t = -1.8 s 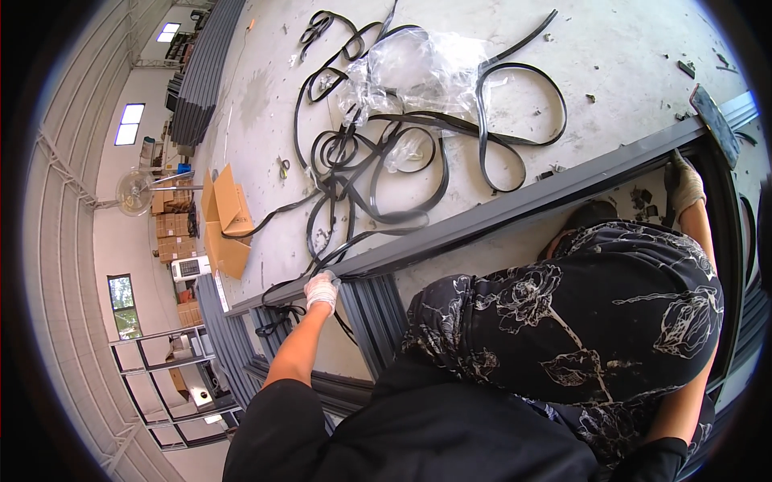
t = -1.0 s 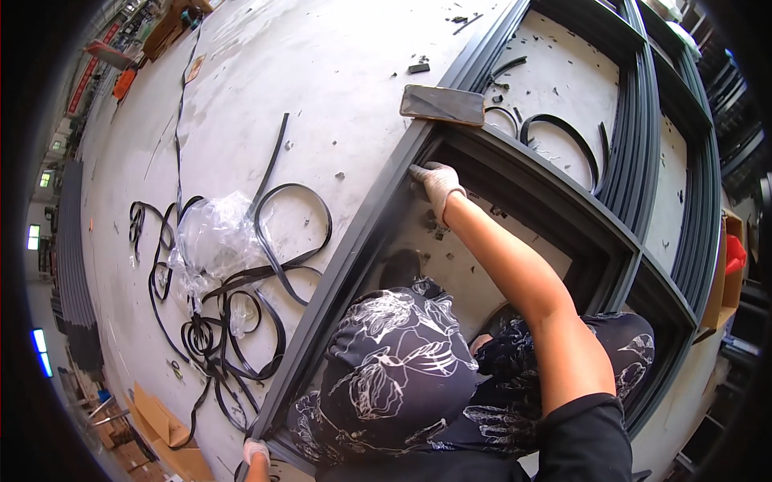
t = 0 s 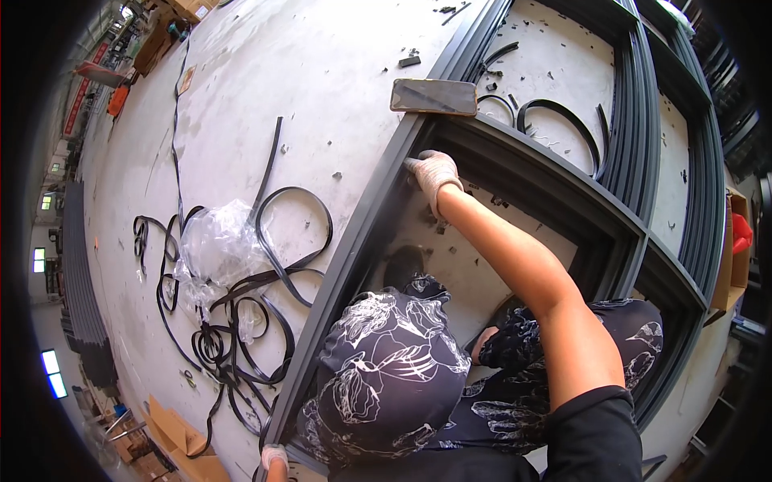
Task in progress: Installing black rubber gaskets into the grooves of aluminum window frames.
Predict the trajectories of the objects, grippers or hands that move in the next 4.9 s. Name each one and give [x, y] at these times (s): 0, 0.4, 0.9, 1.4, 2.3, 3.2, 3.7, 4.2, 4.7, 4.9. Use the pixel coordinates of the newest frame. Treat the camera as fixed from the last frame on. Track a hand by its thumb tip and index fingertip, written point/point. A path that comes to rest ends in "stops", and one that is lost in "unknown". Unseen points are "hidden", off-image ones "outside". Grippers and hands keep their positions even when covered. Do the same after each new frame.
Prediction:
scissors with yellow and red handles: hidden hidden hidden hidden [509, 272] [507, 274] [524, 281] [491, 277] [480, 289] [492, 309]
long black rubber gasket strip: [344, 295] [325, 300] [317, 304] [321, 344] [331, 314] [464, 201] [462, 200] [466, 207] [445, 226] [446, 221]
left hand: [278, 457]/[273, 459] [275, 460]/[271, 462] [276, 460]/[271, 460] [282, 455]/[278, 460] [284, 447]/[283, 447] [461, 207]/[457, 214] [460, 203]/[453, 211] [469, 210]/[458, 215] [460, 224]/[450, 230] [452, 205]/[453, 217]
right hand: [392, 162]/[399, 165] [386, 166]/[392, 169] [384, 165]/[389, 166] [406, 143]/[410, 144] [409, 173]/[411, 178] [518, 280]/[518, 259] [520, 286]/[518, 260] [491, 273]/[486, 258] [482, 285]/[483, 274] [498, 302]/[503, 293]

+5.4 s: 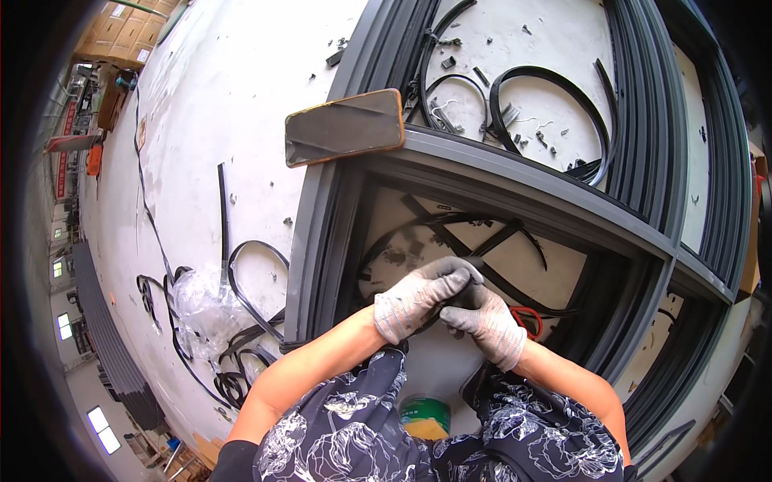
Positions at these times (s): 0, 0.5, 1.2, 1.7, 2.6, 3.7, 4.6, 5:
long black rubber gasket strip: [458, 277] [451, 295] [316, 328] [324, 320] [328, 388] [339, 384] [336, 359] [301, 391]
left hand: [463, 276]/[476, 281] [299, 378]/[305, 373] outside outside [294, 478]/[295, 479] [311, 471]/[313, 473] [317, 466]/[318, 466] [297, 410]/[298, 391]
right hand: [443, 315]/[445, 307] [638, 175]/[636, 179] [339, 174]/[352, 185] [359, 150]/[372, 159] [427, 144]/[413, 131] [429, 120]/[423, 110] [408, 154]/[402, 147] [535, 277]/[536, 276]

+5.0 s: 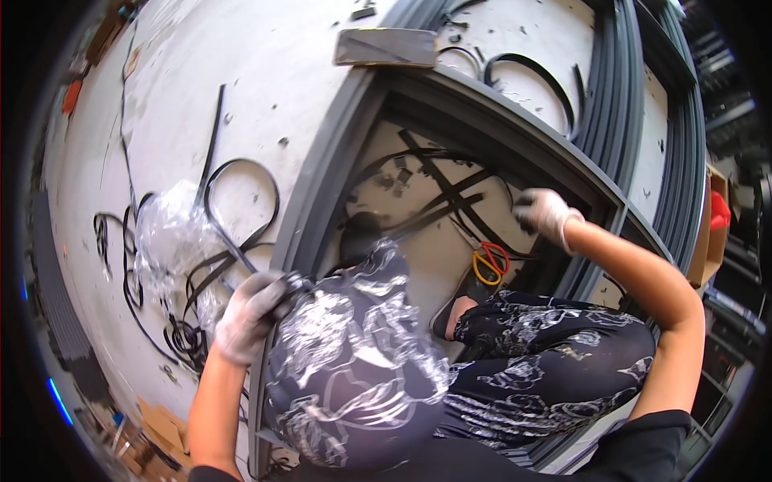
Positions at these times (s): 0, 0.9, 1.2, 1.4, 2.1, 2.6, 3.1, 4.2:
scissors with yellow and red handles: [486, 258] [491, 253] [479, 242] [466, 239] [453, 240] [468, 271] stops
long black rubber gasket strip: [289, 289] [417, 181] [421, 176] [418, 177] [407, 188] [418, 191] [484, 162] [291, 278]
left hand: [284, 310]/[284, 294] [411, 178]/[406, 187] [416, 177]/[409, 187] [413, 178]/[407, 188] [423, 188]/[412, 198] [426, 186]/[424, 190] [454, 176]/[450, 168] [303, 470]/[299, 463]
right hand: [508, 210]/[508, 212] [486, 271]/[486, 258] [477, 270]/[466, 241] [466, 267]/[453, 237] [450, 255]/[443, 236] [474, 274]/[475, 262] [460, 177]/[453, 189] [319, 172]/[335, 168]

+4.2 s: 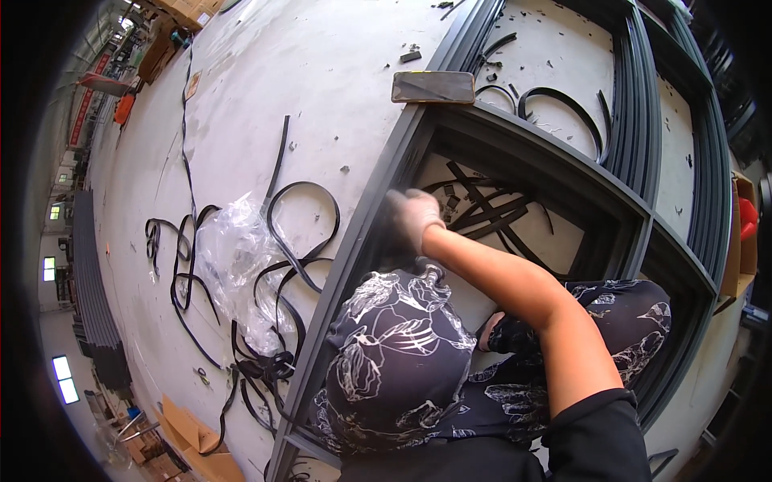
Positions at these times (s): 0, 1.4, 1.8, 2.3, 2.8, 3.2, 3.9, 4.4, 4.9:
long black rubber gasket strip: [350, 289] [349, 284] [349, 326] [347, 332] [345, 333] [359, 290] [520, 176] [477, 190] [469, 202]
left hand: [328, 478]/[325, 472] [281, 457]/[285, 460] [296, 450]/[296, 448] [302, 441]/[297, 445] [297, 443]/[293, 447] [313, 424]/[311, 424] [520, 182]/[515, 188] [471, 198]/[468, 207] [470, 205]/[463, 210]
right hand: [382, 195]/[395, 195] [410, 136]/[414, 141] [439, 123]/[439, 130] [444, 120]/[444, 125] [440, 122]/[441, 127] [447, 158]/[452, 160] [520, 304]/[520, 280] [526, 276]/[520, 255] [499, 259]/[496, 248]

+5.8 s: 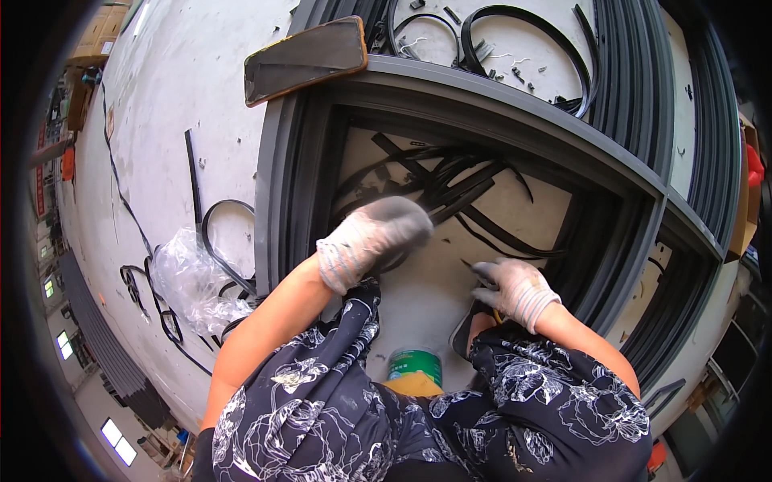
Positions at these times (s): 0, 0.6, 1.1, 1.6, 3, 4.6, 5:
clear plastic bag: [193, 280] [193, 280] [193, 280] [164, 357] [232, 247] [204, 265] [145, 291]
long black rubber gasket strip: [404, 235] [481, 192] [315, 305] [146, 390] [263, 433] [185, 235] [204, 231]
left hand: [422, 222]/[423, 230] [317, 342]/[319, 329] [208, 416]/[204, 412] [154, 457]/[153, 453] unknown
right hand: [479, 294]/[480, 271] [696, 121]/[672, 100] [694, 46]/[662, 11] [295, 95]/[318, 118] unknown

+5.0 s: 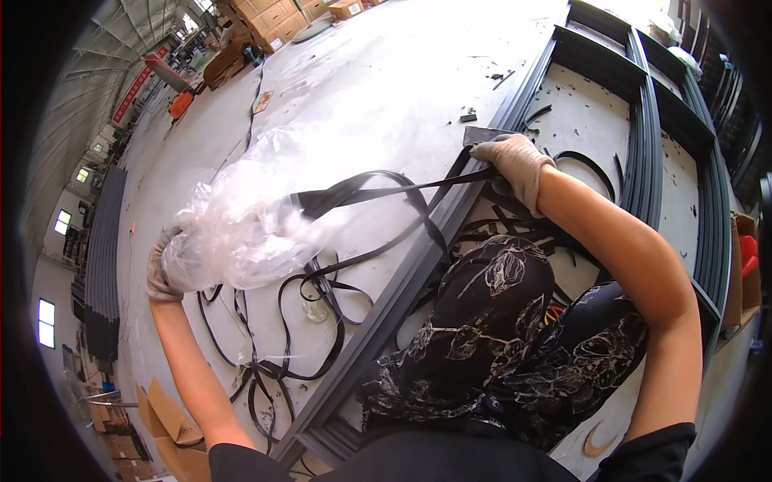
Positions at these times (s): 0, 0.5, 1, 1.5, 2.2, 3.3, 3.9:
clear plastic bag: [253, 219] [243, 226] [272, 187] [284, 177] [224, 177] [293, 179] [293, 179]
long black rubber gasket strip: [404, 189] [395, 243] [352, 252] [365, 237] [423, 195] [456, 200] [456, 200]
left hand: [176, 231]/[187, 221] [154, 245]/[162, 228] [149, 205]/[170, 180] [173, 195]/[191, 167] [185, 129]/[191, 135] [656, 145]/[665, 199] [548, 246]/[558, 257]
right hand: [470, 152]/[478, 163] [447, 211]/[441, 179] [377, 267]/[376, 243] [363, 270]/[375, 259] [430, 216]/[422, 194] [515, 275]/[510, 280] [517, 274]/[512, 280]

